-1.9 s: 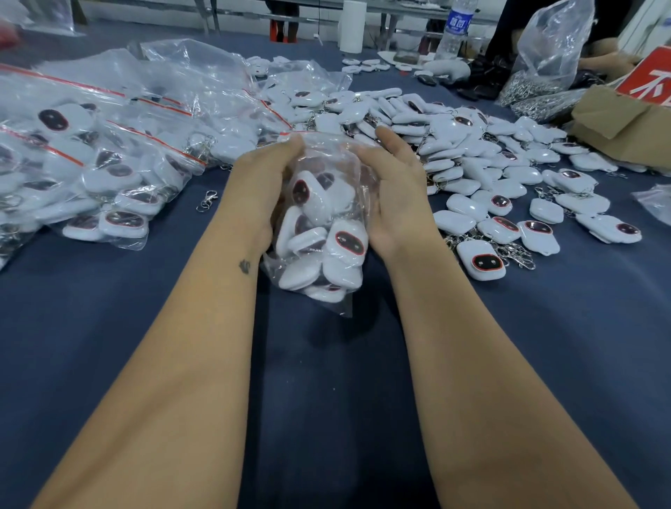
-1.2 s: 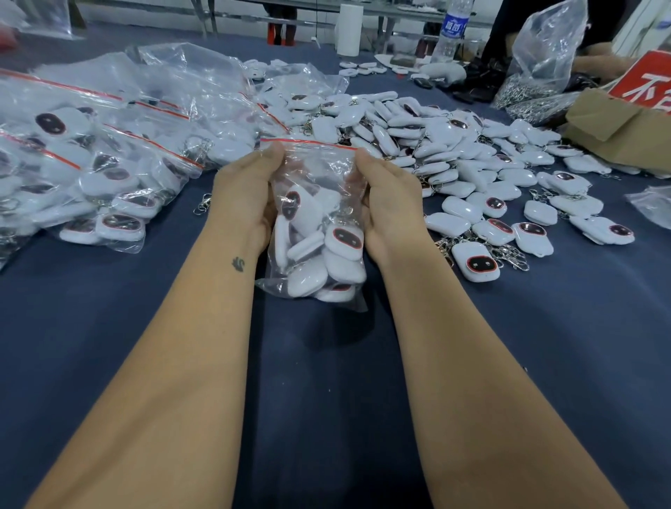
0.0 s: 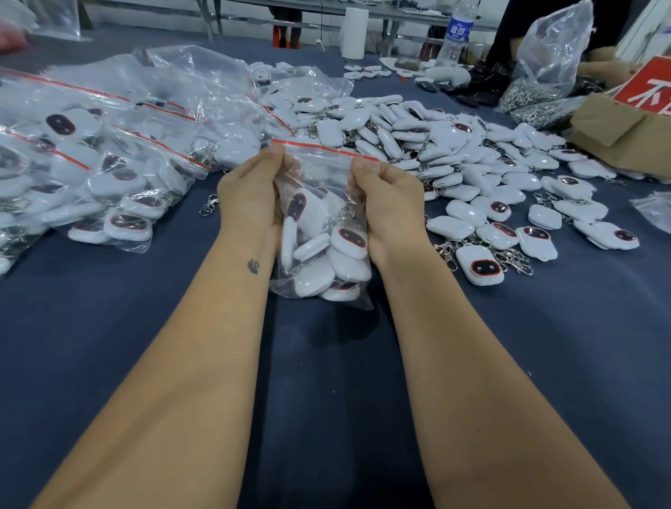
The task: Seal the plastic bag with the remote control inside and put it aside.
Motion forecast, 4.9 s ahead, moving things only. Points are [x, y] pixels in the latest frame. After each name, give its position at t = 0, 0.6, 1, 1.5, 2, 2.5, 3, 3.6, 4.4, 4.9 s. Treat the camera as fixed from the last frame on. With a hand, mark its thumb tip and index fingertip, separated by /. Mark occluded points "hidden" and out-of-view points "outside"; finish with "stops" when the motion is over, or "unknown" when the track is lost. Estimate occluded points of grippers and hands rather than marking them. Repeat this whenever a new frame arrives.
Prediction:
left hand: [282, 149]/[292, 165] [289, 148]/[297, 162] [285, 153]/[294, 162] [283, 156]/[292, 161] [301, 156]/[303, 167] [310, 160]/[311, 174] [314, 157]/[315, 170] [330, 171]/[328, 171] [314, 157]/[313, 170] [319, 158]/[320, 175]
right hand: [352, 165]/[349, 176] [351, 170]/[350, 178] [357, 168]/[354, 177] [348, 172]/[346, 181] [334, 175]/[337, 178] [340, 176]/[342, 177] [342, 177]/[346, 177] [330, 174]/[356, 157] [327, 174]/[364, 146] [347, 172]/[369, 148]

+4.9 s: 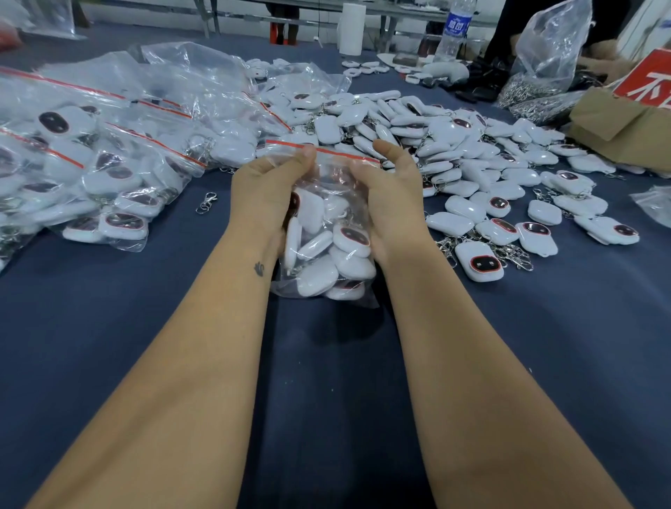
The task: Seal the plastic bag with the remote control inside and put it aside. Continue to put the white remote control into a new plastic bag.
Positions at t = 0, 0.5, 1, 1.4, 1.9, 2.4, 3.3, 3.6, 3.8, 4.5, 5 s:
clear zip bag full of white remotes: [325, 226] [324, 225] [331, 225] [167, 188] [38, 211] stops
clear zip bag with red seal: [240, 120] [240, 120] [240, 120] [240, 120] [240, 120] [240, 120] [211, 113] [214, 118] [213, 135] [191, 81] [231, 108]
white keychain remote control: hidden hidden hidden hidden hidden [243, 138] [243, 138] [243, 138] [243, 138] [216, 172] [324, 180]
left hand: [316, 154]/[318, 172] [271, 140]/[291, 177] [319, 165]/[328, 190] [123, 97]/[132, 132] [211, 107]/[226, 66] [240, 142]/[236, 133] [248, 161]/[243, 159] [257, 178]/[246, 176] [258, 182]/[244, 174] [212, 105]/[209, 79] [238, 129]/[232, 44]
right hand: [345, 168]/[367, 144] [362, 163]/[384, 141] [377, 147]/[399, 122] [159, 131]/[200, 113] [249, 177]/[236, 181] [305, 183]/[289, 184] [310, 190]/[291, 193] [301, 191]/[292, 189] [267, 210]/[273, 155] [239, 213]/[236, 185] [328, 196]/[324, 182]

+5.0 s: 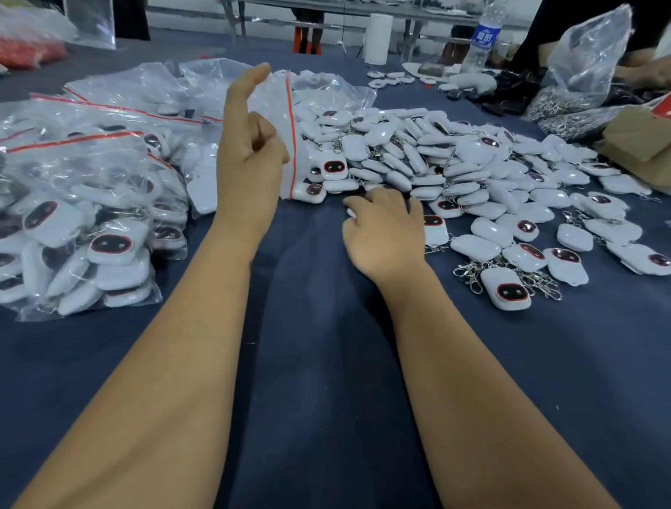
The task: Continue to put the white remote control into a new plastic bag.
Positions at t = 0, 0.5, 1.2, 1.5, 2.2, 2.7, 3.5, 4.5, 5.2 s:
clear zip bag with red seal: [267, 136] [335, 182] [324, 182] [324, 176] [310, 170] [258, 124] [285, 180] [281, 188] [289, 189]
white keychain remote control: [354, 211] hidden hidden hidden hidden [387, 200] [369, 192] [370, 198] [365, 206]
left hand: [272, 154]/[271, 76] [335, 184]/[319, 143] [333, 190]/[341, 211] [350, 206]/[357, 198] [261, 151]/[270, 151] [205, 133]/[219, 80] [314, 196]/[332, 189] [331, 208]/[350, 199] [346, 204]/[356, 209]
right hand: [353, 215]/[349, 200] [349, 202]/[338, 210] [346, 200]/[353, 206] [358, 194]/[356, 194] [344, 203]/[349, 210] [369, 194]/[367, 185] [377, 171]/[359, 178] [357, 202]/[355, 198] [353, 212]/[347, 196]

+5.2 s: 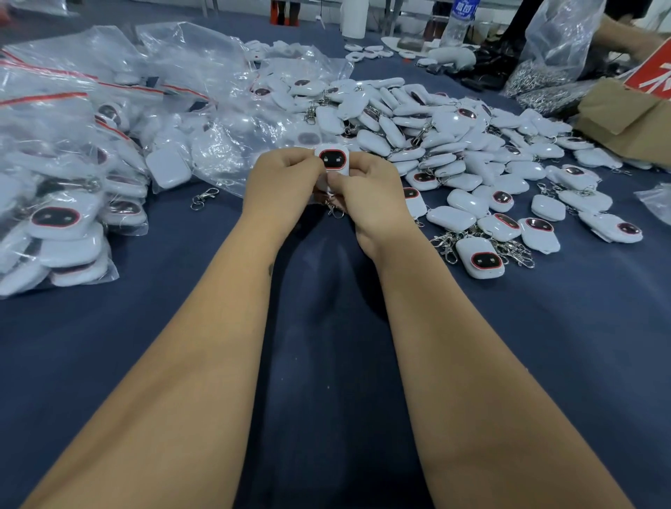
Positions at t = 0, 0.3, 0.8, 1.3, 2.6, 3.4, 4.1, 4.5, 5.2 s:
clear zip bag with red seal: [252, 152] [250, 151] [252, 149] [250, 148] [245, 166] [302, 153] [251, 161] [263, 157] [250, 177]
white keychain remote control: [331, 166] [330, 164] [331, 168] [329, 167] [374, 128] [310, 174] hidden hidden hidden
left hand: [319, 175]/[330, 181] [323, 163]/[339, 158] [325, 164]/[335, 172] [323, 162]/[333, 172] [299, 169]/[299, 148] [286, 124]/[299, 133] [282, 172]/[294, 161] [284, 155]/[287, 136] [301, 176]/[324, 173]
right hand: [328, 184]/[322, 168] [328, 181]/[321, 164] [334, 170]/[325, 164] [333, 171]/[323, 163] [375, 127]/[385, 128] [315, 168]/[308, 150] [337, 180]/[317, 175] [359, 192]/[356, 178] [360, 193]/[364, 155]

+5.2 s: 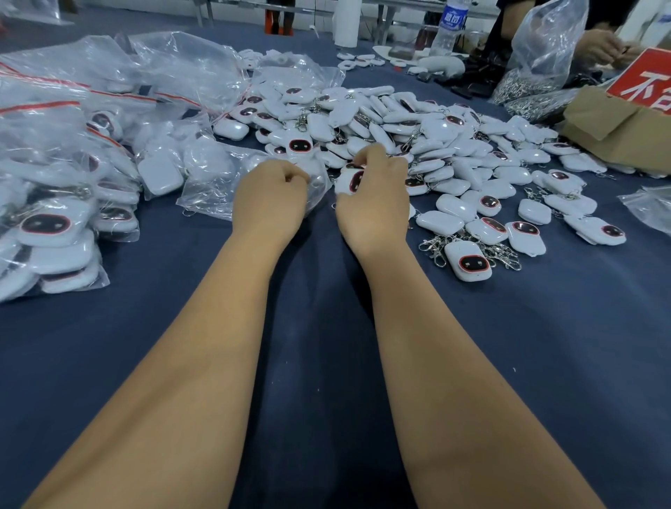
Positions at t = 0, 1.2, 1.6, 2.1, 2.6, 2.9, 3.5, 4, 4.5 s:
white keychain remote control: [351, 180] [323, 171] [326, 170] [321, 172] [325, 172] [325, 173] [323, 173] [327, 167] [301, 178]
left hand: [292, 182]/[315, 179] [306, 166]/[313, 189] [316, 173]/[318, 190] [312, 169]/[326, 173] [315, 169]/[329, 164] [320, 176]/[334, 174] [314, 168]/[325, 164] [298, 168]/[297, 136] [286, 146]/[297, 144]
right hand: [351, 198]/[355, 162] [321, 188]/[327, 155] [326, 188]/[323, 156] [324, 188]/[320, 165] [329, 177]/[323, 162] [333, 176]/[325, 159] [330, 182]/[322, 162] [328, 170]/[334, 161] [317, 171]/[306, 168]

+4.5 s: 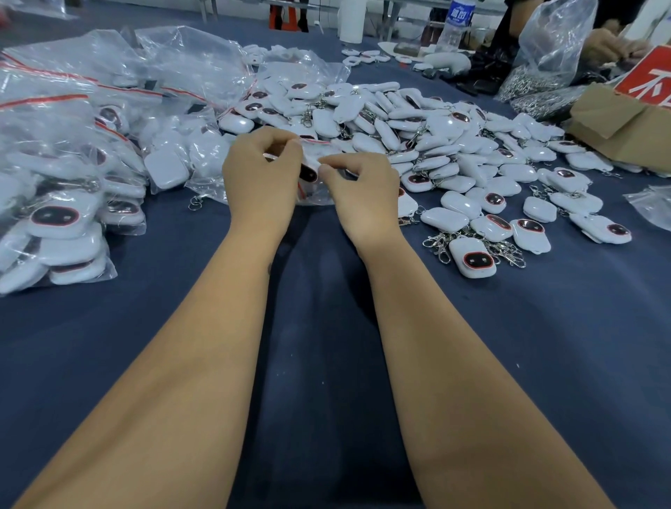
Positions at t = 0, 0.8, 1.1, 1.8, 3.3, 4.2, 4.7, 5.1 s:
clear zip bag with red seal: [257, 173] [246, 178] [252, 165] [248, 183] [237, 184] stops
white keychain remote control: [406, 203] [364, 193] [349, 190] [363, 142] [327, 165] [328, 167] [328, 173] [343, 163]
left hand: [292, 141]/[303, 139] [312, 172]/[322, 161] [264, 165]/[270, 140] [307, 182]/[333, 180] [322, 155]/[327, 173] [320, 158]/[326, 173] [325, 158]/[325, 174] [305, 158]/[317, 170]
right hand: [323, 166]/[311, 163] [355, 198]/[360, 166] [349, 188]/[356, 178] [360, 154]/[372, 139] [329, 174]/[326, 156] [325, 166]/[325, 155] [331, 175]/[325, 159] [344, 164]/[346, 156]

